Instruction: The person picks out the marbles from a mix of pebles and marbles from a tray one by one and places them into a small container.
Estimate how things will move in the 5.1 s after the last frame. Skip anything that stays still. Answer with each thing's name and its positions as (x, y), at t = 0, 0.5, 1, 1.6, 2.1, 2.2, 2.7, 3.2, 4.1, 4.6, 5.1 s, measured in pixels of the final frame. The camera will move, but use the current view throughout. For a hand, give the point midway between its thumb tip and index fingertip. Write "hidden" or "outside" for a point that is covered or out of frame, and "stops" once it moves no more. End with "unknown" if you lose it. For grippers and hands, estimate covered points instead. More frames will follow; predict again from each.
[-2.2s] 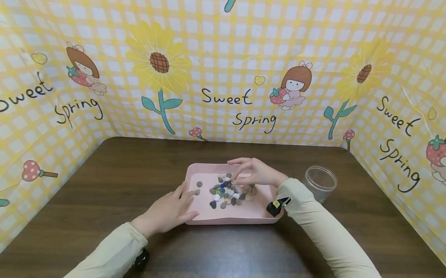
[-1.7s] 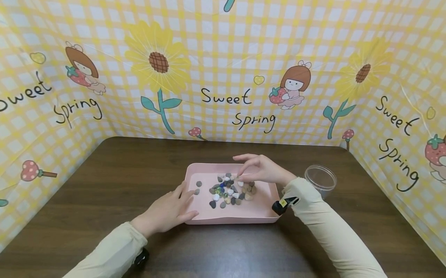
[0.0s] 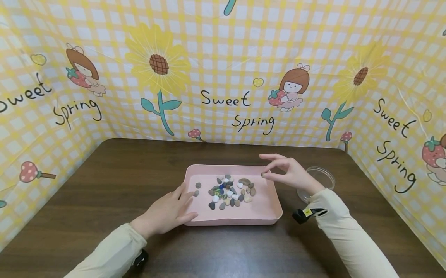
yellow-green glass marble: (263, 174) (271, 173) (279, 172) (299, 170) (316, 169) (318, 169) (323, 174) (313, 201) stops
right hand: (255, 175) (264, 174) (272, 172) (292, 171) (309, 169) (311, 169) (314, 173) (312, 168) (251, 166) (229, 169) (223, 172)

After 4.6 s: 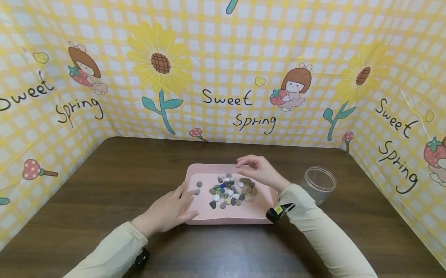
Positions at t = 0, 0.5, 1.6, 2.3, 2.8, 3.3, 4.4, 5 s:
dark glass marble: (227, 188) (227, 188) (228, 186) (227, 181) (229, 174) (235, 170) (255, 166) (273, 163)
right hand: (230, 169) (224, 171) (222, 186) (222, 180) (223, 174) (229, 169) (248, 166) (266, 162)

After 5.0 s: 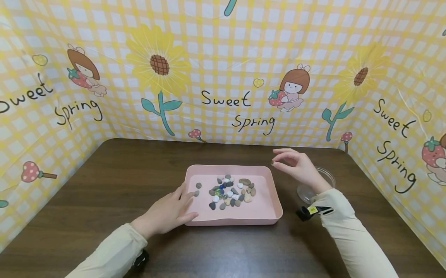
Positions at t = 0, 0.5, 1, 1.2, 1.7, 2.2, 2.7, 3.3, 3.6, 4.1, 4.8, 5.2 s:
dark glass marble: (272, 164) (288, 163) (302, 165) (307, 166) (314, 168) (317, 169) (318, 170) (317, 173) hidden hidden hidden hidden
right hand: (265, 163) (280, 163) (294, 164) (299, 165) (307, 168) (310, 167) (310, 169) (309, 171) (307, 164) (284, 156) (246, 161) (231, 167)

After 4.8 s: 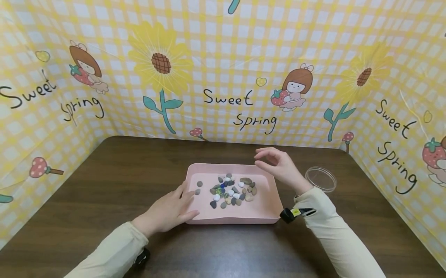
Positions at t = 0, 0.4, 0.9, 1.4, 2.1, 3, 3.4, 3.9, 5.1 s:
green glass marble: (226, 195) (226, 195) (226, 195) (226, 195) (226, 194) (227, 188) (230, 181) (236, 178) (253, 172)
right hand: (248, 160) (232, 166) (222, 175) (219, 187) (219, 195) (220, 188) (224, 182) (230, 177) (247, 172)

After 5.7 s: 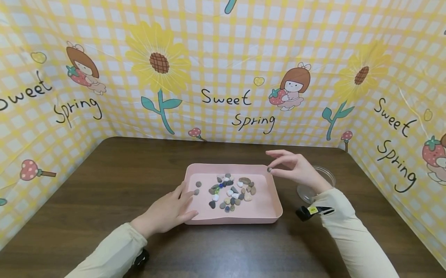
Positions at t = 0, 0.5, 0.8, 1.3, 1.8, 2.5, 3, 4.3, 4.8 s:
green glass marble: (269, 169) (285, 168) (291, 169) (309, 167) (320, 167) (322, 172) hidden hidden hidden
right hand: (262, 170) (278, 167) (284, 168) (300, 168) (312, 166) (313, 171) (313, 168) (249, 169) (230, 175)

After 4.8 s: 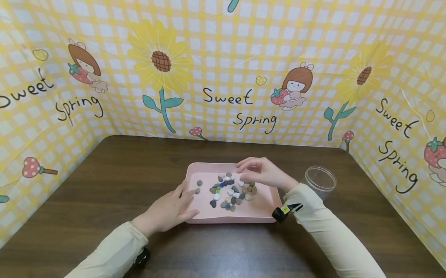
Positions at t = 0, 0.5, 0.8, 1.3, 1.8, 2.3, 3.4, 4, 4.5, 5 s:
yellow-green glass marble: (233, 208) (233, 208) (233, 208) (233, 208) (232, 209) (231, 206) (230, 199) (235, 189) (244, 183) (253, 180)
right hand: (232, 175) (227, 184) (226, 191) (224, 199) (224, 205) (225, 206) (225, 196) (230, 186) (238, 183) (247, 179)

